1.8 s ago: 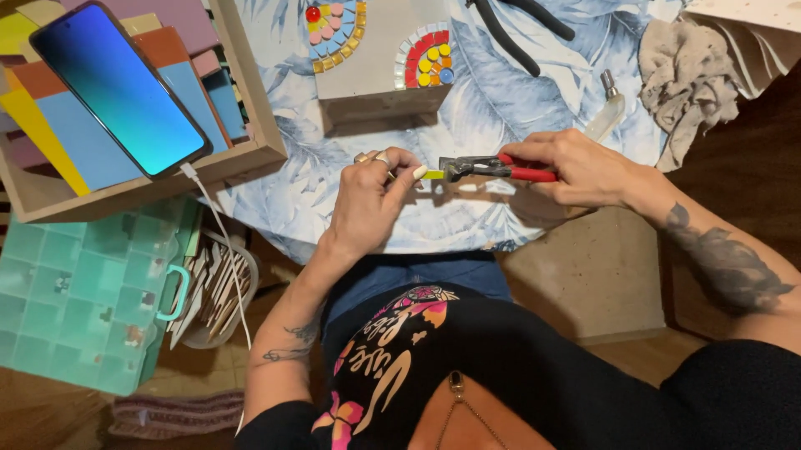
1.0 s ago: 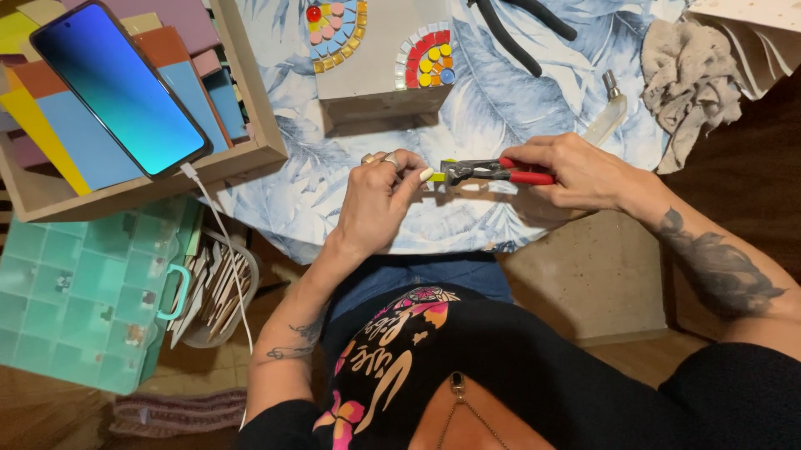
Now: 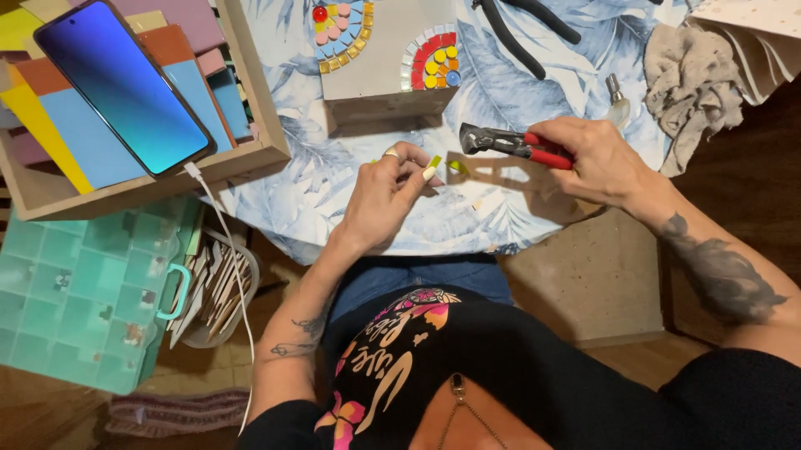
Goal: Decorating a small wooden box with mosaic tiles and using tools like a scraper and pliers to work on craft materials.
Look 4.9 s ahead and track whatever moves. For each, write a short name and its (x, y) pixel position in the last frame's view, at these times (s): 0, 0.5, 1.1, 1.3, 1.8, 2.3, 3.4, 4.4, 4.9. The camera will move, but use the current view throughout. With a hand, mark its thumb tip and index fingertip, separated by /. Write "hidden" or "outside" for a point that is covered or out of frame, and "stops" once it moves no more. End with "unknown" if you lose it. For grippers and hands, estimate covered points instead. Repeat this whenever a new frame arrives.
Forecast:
red-handled tile nippers: (516, 145) (502, 163) (493, 156) (489, 158) (486, 165) (487, 166) (501, 158) (503, 179) (488, 181)
lime-green tile strip: (433, 164) (427, 165) (421, 167) (421, 168) (424, 170) (426, 170) (423, 168) (380, 157) (361, 134)
left hand: (428, 172)/(431, 164) (418, 166)/(417, 160) (408, 165)/(402, 162) (413, 166)/(407, 163) (419, 168)/(414, 163) (421, 168)/(416, 163) (408, 164)/(412, 162) (368, 166)/(368, 151) (353, 147)/(349, 127)
right hand: (552, 165)/(526, 138) (536, 186)/(511, 155) (521, 182)/(497, 147) (517, 184)/(493, 150) (517, 188)/(492, 155) (516, 186)/(492, 159) (531, 181)/(506, 151) (482, 210)/(467, 185) (475, 212)/(460, 191)

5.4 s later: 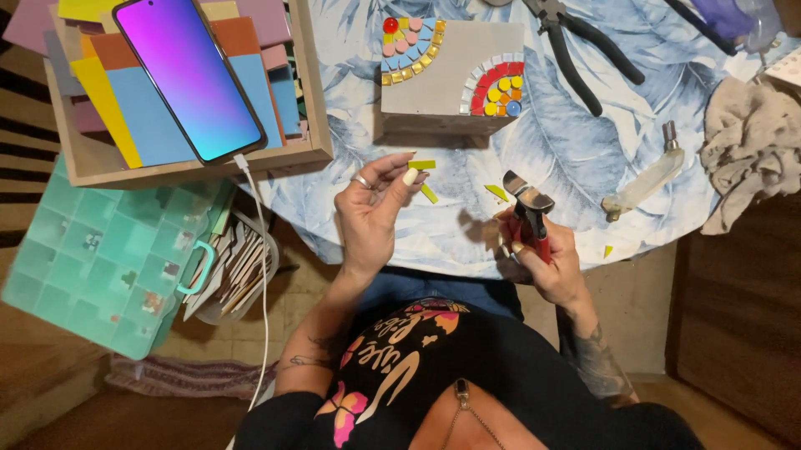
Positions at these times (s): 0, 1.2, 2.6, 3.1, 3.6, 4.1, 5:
red-handled tile nippers: (529, 216) (573, 196) (503, 188) (491, 191) (479, 193) (474, 193) (469, 193)
lime-green tile strip: (422, 164) (502, 221) (453, 206) stops
lime-green tile strip: (428, 193) (428, 193) (408, 200) (418, 195) (414, 200) (409, 204) (408, 196)
left hand: (413, 176)/(411, 157) (490, 227)/(495, 217) (404, 199)/(407, 183) (413, 199)/(409, 187) (401, 199)/(405, 188) (399, 202)/(405, 191) (400, 192)/(419, 174)
right hand: (512, 245)/(503, 227) (563, 229)/(553, 210) (535, 216)/(510, 180) (526, 214)/(500, 180) (516, 213)/(485, 179) (512, 211)/(480, 179) (517, 211)/(491, 206)

